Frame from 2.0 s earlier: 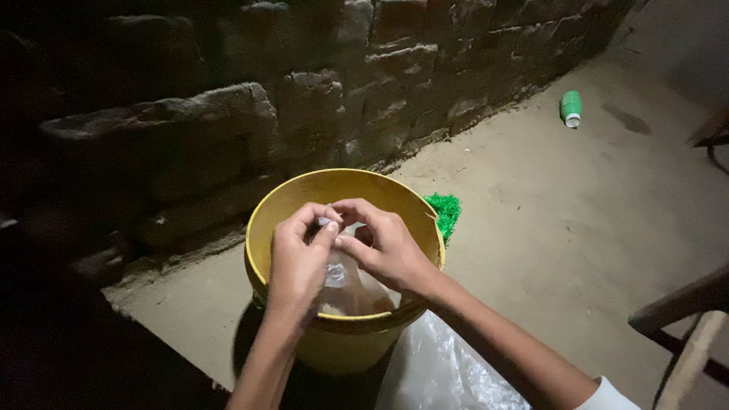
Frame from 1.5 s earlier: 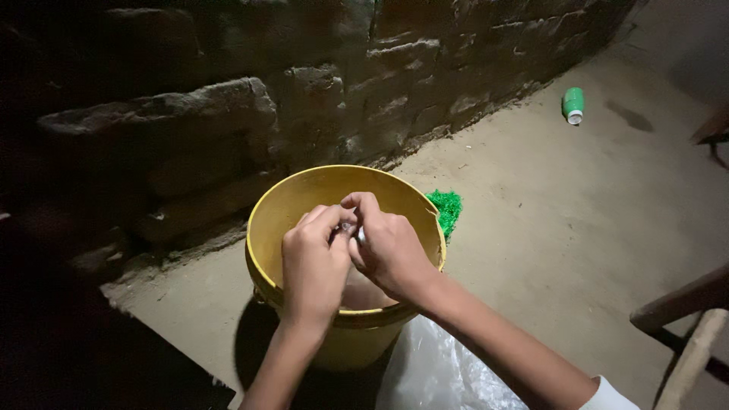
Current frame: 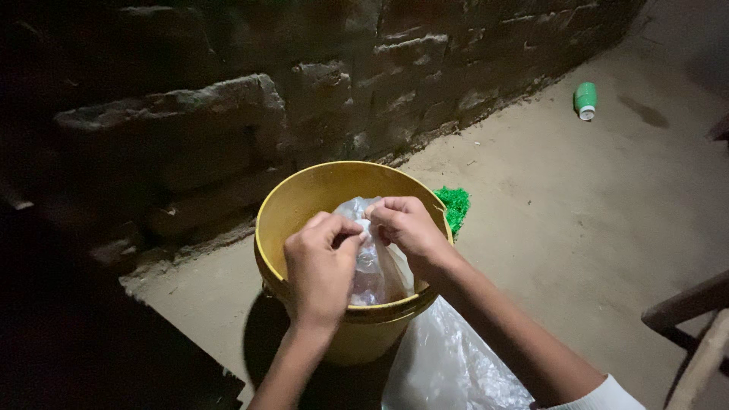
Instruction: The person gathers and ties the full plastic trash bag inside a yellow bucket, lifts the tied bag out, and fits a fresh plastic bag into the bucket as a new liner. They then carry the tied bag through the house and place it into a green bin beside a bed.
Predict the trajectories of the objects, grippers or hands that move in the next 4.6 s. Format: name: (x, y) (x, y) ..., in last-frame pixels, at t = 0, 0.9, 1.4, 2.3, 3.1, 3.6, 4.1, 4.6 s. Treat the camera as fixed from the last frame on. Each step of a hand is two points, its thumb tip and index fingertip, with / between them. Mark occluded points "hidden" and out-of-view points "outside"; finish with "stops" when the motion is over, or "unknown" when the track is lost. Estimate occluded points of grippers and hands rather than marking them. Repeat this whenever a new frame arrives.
filled translucent trash bag: (370, 260) (370, 252) (368, 261) (364, 260) (364, 252) (362, 248) (354, 249) (354, 250)
left hand: (362, 232)/(357, 225) (361, 242)/(361, 238) (357, 235)/(337, 229) (340, 239)/(333, 239) (337, 235)/(335, 238) (347, 235)/(334, 218) (327, 245)/(324, 242) (318, 232)/(318, 226)
right hand: (369, 212)/(367, 222) (381, 206)/(380, 216) (367, 205)/(365, 217) (362, 216)/(364, 222) (362, 207)/(361, 213) (370, 203)/(365, 206) (367, 197)/(360, 214) (348, 225)/(351, 224)

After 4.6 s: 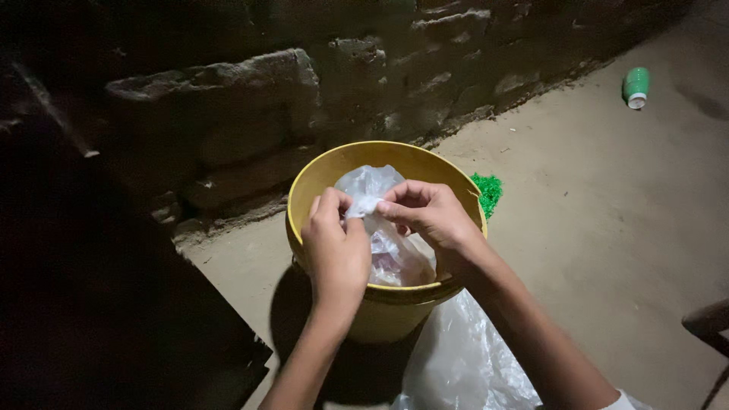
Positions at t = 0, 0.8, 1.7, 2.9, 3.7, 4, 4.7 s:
filled translucent trash bag: (385, 233) (392, 239) (391, 236) (372, 256) (376, 250) (369, 227) (385, 201)
left hand: (349, 214)/(349, 208) (382, 225)/(372, 226) (354, 216)/(355, 210) (358, 216)/(353, 191) (352, 216)/(359, 210) (332, 191)/(341, 180) (375, 186)/(324, 135)
right hand: (380, 209)/(382, 207) (398, 213)/(393, 203) (395, 214)/(387, 201) (390, 222)/(384, 210) (391, 198)/(384, 190) (380, 221)/(383, 150) (433, 149)/(426, 144)

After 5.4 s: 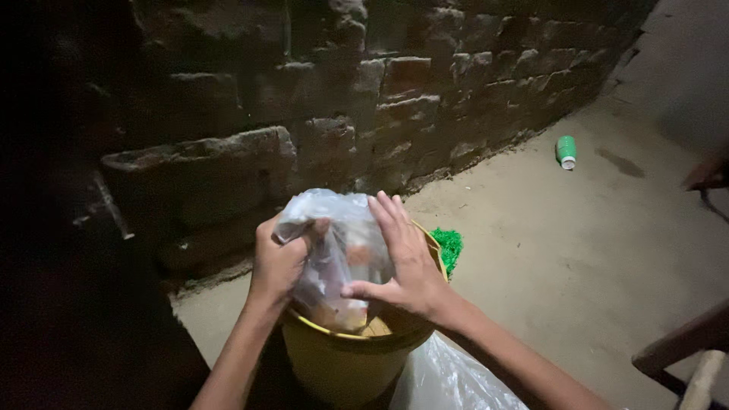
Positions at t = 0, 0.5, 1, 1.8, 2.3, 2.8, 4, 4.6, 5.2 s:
filled translucent trash bag: (339, 260) (373, 285) (362, 297) (390, 224) (552, 160) (621, 240) (517, 272) (513, 298) (513, 298)
left hand: (329, 224)/(328, 212) (351, 268)/(370, 243) (346, 279)/(350, 267) (357, 252)/(292, 195) (300, 218)/(277, 204) (278, 261)/(250, 265) (267, 285)/(253, 271) stops
right hand: (347, 294)/(375, 201) (388, 266)/(396, 201) (360, 280)/(346, 239) (445, 162)/(448, 149) (668, 123)/(677, 109) outside (548, 231)/(555, 222) (542, 269)/(575, 245) (535, 301)/(557, 274)

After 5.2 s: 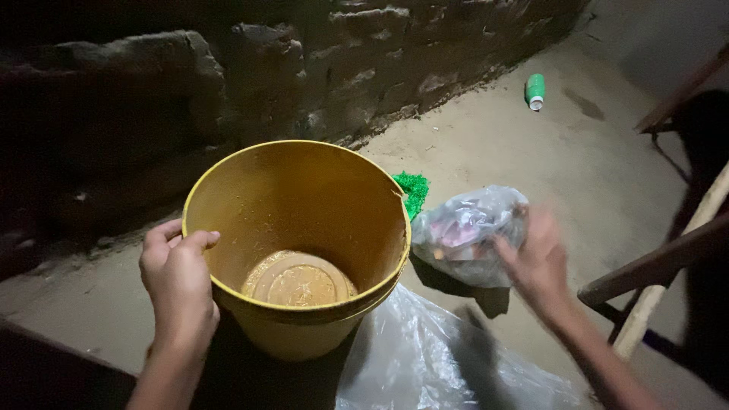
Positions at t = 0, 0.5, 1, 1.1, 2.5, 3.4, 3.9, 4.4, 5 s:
empty clear plastic liner bag: (431, 359) (431, 359) (430, 365) (440, 370) (419, 80) (408, 122) (408, 134) (389, 101) (358, 142)
left hand: (209, 232)/(188, 218) (212, 229)/(167, 218) (213, 228)/(168, 218) (212, 226)/(169, 216) outside (344, 140)/(347, 130) (319, 177)/(313, 170) (302, 162)/(280, 155) (303, 216)/(301, 198)
right hand: (492, 239)/(515, 212) (450, 334)/(466, 308) (473, 316)/(488, 319) (482, 309)/(491, 305) outside outside (474, 17)/(483, 6) (440, 44)/(444, 57) (398, 85)/(404, 96)

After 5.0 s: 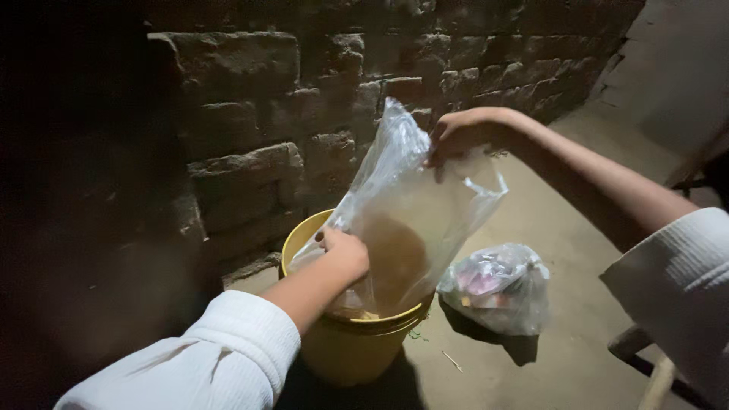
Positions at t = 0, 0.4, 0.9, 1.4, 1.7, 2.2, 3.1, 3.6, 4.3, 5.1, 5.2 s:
empty clear plastic liner bag: (399, 216) (384, 241) (375, 261) (380, 227) (381, 238) (379, 273) (368, 247) (361, 254) (348, 251) (341, 260) (339, 260)
left hand: (350, 271)/(348, 256) (357, 283)/(352, 273) (345, 313)/(337, 303) (355, 279)/(342, 270) (344, 327)/(329, 317) (360, 317)/(340, 307) (338, 232)/(364, 188) (314, 270)/(303, 271) (312, 225)/(300, 196) (297, 226)/(294, 224) (300, 229)/(291, 226)
right hand: (427, 168)/(432, 175) (398, 229)/(414, 232) (374, 242)/(381, 243) (376, 176)/(379, 187) (379, 216)/(381, 224) (373, 250)/(380, 253) (370, 197)/(369, 222) (397, 213)/(402, 229) (409, 218)/(398, 209) (383, 217)/(373, 216) (382, 218)/(374, 220)

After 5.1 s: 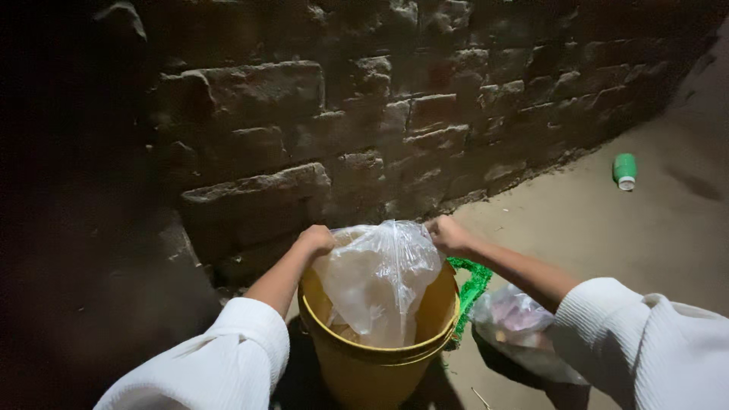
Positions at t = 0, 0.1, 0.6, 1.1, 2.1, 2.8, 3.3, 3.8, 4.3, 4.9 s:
empty clear plastic liner bag: (378, 279) (376, 279) (373, 284) (378, 279) (395, 279) (394, 274) (380, 300) (384, 288) (372, 268) (379, 275)
left hand: (336, 243)/(334, 240) (338, 246)/(331, 242) (328, 267)/(322, 260) (347, 282)/(337, 284) (346, 335)/(350, 330) (356, 332)/(358, 331) (341, 349)/(342, 348) (400, 278)/(400, 280) (333, 279)/(342, 269) (348, 290)/(349, 284)
right hand: (423, 238)/(412, 236) (422, 238)/(414, 240) (429, 251)/(420, 254) (460, 270)/(437, 257) (475, 314)/(452, 292) (348, 315)/(338, 316) (340, 334)/(335, 333) (381, 304)/(369, 302) (416, 285)/(414, 280) (421, 304)/(437, 310)

